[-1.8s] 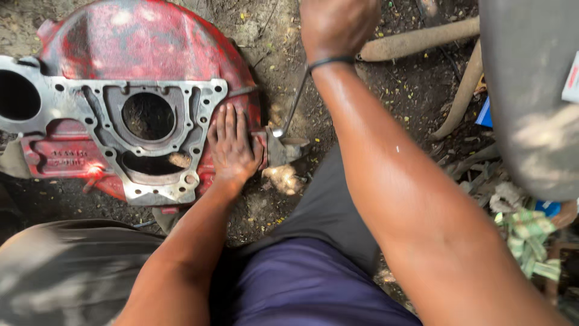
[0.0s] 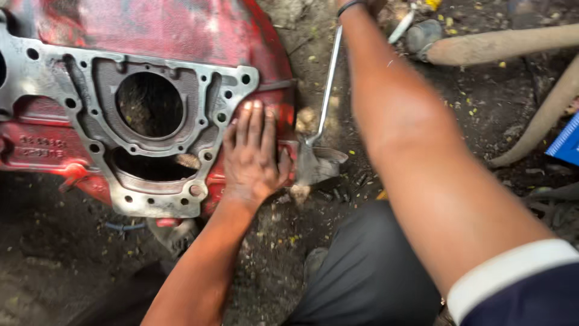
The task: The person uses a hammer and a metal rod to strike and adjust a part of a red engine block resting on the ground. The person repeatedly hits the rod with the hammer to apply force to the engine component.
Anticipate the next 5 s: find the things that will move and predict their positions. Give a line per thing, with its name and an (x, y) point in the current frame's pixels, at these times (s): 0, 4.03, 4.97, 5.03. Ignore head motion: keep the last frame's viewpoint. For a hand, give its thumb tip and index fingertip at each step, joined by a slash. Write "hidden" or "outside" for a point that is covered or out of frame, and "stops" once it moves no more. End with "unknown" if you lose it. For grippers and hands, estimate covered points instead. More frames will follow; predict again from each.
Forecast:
long steel offset ring wrench: hidden (335, 46) (352, 47) (349, 47)
left hand: (284, 153)/(267, 112) (279, 136)/(264, 96) (273, 132)/(259, 94) (273, 132)/(258, 94)

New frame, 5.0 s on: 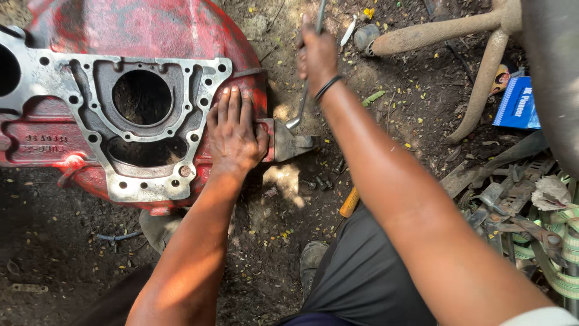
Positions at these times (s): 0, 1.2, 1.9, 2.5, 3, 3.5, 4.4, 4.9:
long steel offset ring wrench: (313, 54) (309, 41) (313, 50) (306, 41) (312, 37) (311, 28) (306, 27) (302, 24)
hammer with orange wooden handle: (352, 199) (352, 199) (352, 199) (377, 178) (396, 152) (435, 59) (393, 1) (357, 36)
left hand: (258, 127)/(244, 94) (257, 127)/(242, 91) (302, 100)/(299, 100) (297, 102)/(290, 94) (300, 98)/(294, 93) (299, 88)/(295, 89) (298, 89)/(293, 92) (295, 82)/(292, 91)
right hand: (308, 15)/(303, 42) (301, 13)/(293, 38) (316, 74)/(324, 71) (362, 172)/(377, 178) (375, 139)/(377, 136) (377, 43)/(378, 16) (366, 22)/(377, 13) (350, 37)/(357, 29)

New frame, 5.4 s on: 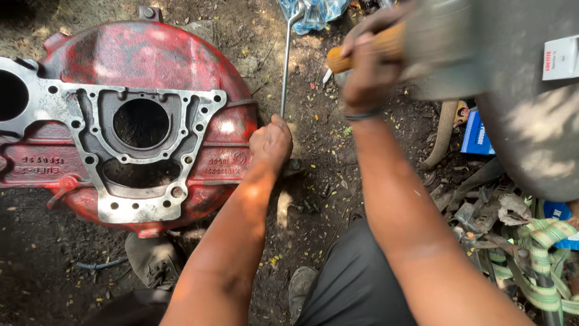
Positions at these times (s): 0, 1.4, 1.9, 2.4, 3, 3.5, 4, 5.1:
long steel offset ring wrench: (285, 78) (280, 89) (281, 91) (280, 96) (278, 103) (274, 101) (280, 105) (280, 101)
hammer with orange wooden handle: (398, 43) (309, 75) (386, 22) (362, 50) (354, 73) (331, 85) (344, 125) (334, 129)
left hand: (279, 121)/(277, 129) (278, 122)/(277, 130) (278, 124)/(278, 133) (279, 126)/(276, 131) (279, 127)/(278, 135) (279, 128)/(275, 133) (277, 128)/(275, 131) (281, 107)/(276, 100)
right hand: (360, 44)/(359, 39) (309, 77)/(313, 82) (336, 32)/(341, 30) (348, 32)/(350, 33) (354, 39)/(352, 49) (318, 96)/(322, 93) (334, 126)/(340, 117) (333, 117)/(335, 119)

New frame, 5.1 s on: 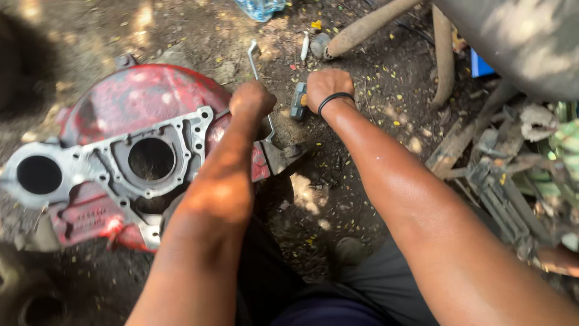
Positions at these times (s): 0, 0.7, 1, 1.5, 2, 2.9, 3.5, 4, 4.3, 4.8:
long steel offset ring wrench: (261, 91) (270, 86) (264, 81) (257, 77) (256, 73) (264, 73) (266, 63) (273, 61) (274, 57) (269, 60)
hammer with orange wooden handle: (312, 101) (314, 97) (318, 97) (319, 100) (320, 100) (323, 105) (322, 116) (417, 88) (287, 58) (447, 32)
left hand: (264, 96)/(258, 91) (281, 107)/(276, 106) (276, 104)/(270, 106) (271, 103)/(267, 108) (273, 102)/(264, 93) (276, 109)/(267, 101) (278, 107)/(267, 103) stops
right hand: (317, 88)/(320, 89) (320, 95)/(323, 95) (324, 96)/(331, 96) (324, 99)/(327, 97) (328, 102)/(334, 100) (331, 110)/(338, 108) (320, 129)/(328, 126) (341, 74)/(362, 66) (296, 69)/(300, 58) (365, 36)/(362, 40)

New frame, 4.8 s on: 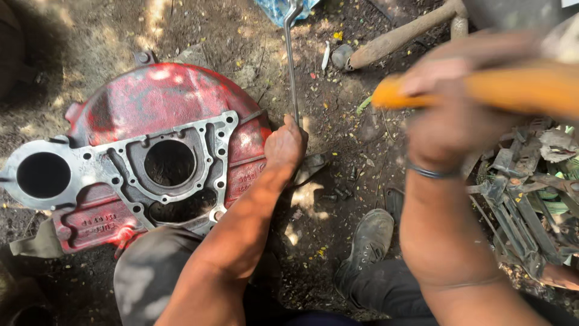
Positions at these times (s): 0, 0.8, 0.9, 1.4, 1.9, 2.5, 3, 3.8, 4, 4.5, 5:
long steel offset ring wrench: (292, 81) (285, 79) (286, 77) (287, 76) (282, 80) (280, 80) (276, 84) (274, 89) stops
hammer with orange wooden handle: (516, 89) (513, 45) (501, 79) (350, 61) (309, 78) (452, 9) (344, 27) (346, 29) outside (335, 75) (294, 71)
left hand: (297, 126)/(290, 126) (290, 122)/(290, 131) (291, 125)/(288, 126) (291, 122)/(288, 123) (288, 121)/(285, 122) (287, 121)/(285, 126) (286, 121)/(284, 125) (291, 121)/(281, 123) (287, 122)/(284, 127) (291, 120)/(282, 123) (285, 124)/(281, 128)
right hand: (427, 82)/(422, 86) (463, 36)/(446, 60) (411, 33)/(402, 41) (340, 75)/(342, 66) (313, 88)/(315, 77) (319, 54)/(319, 40) (331, 43)/(337, 38) (335, 35)/(344, 27) outside (332, 87)/(337, 76) (306, 77)/(313, 72)

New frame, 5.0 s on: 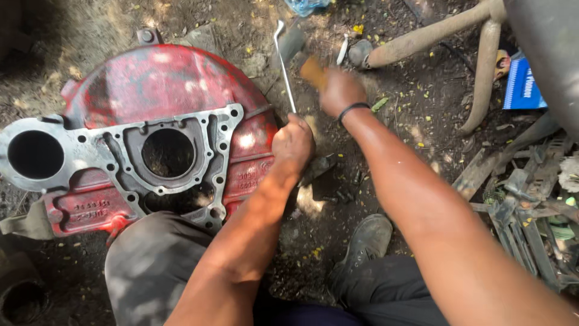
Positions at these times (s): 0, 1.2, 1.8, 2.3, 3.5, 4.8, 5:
long steel offset ring wrench: (288, 87) (305, 91) (305, 81) (308, 85) (295, 84) (304, 81) (304, 72)
hammer with orange wooden handle: (314, 72) (350, 84) (350, 84) (347, 88) (346, 91) (349, 101) (342, 107)
left hand: (299, 126)/(294, 129) (305, 119)/(304, 125) (311, 113)/(306, 107) (318, 116)/(313, 113) (316, 120)/(314, 115) (317, 120)/(310, 114) (317, 122)/(302, 120)
right hand: (326, 80)/(334, 74) (354, 83)/(360, 88) (352, 83)/(359, 86) (352, 85)/(358, 86) (353, 83)/(358, 86) (349, 119)/(357, 111) (340, 130)/(348, 125)

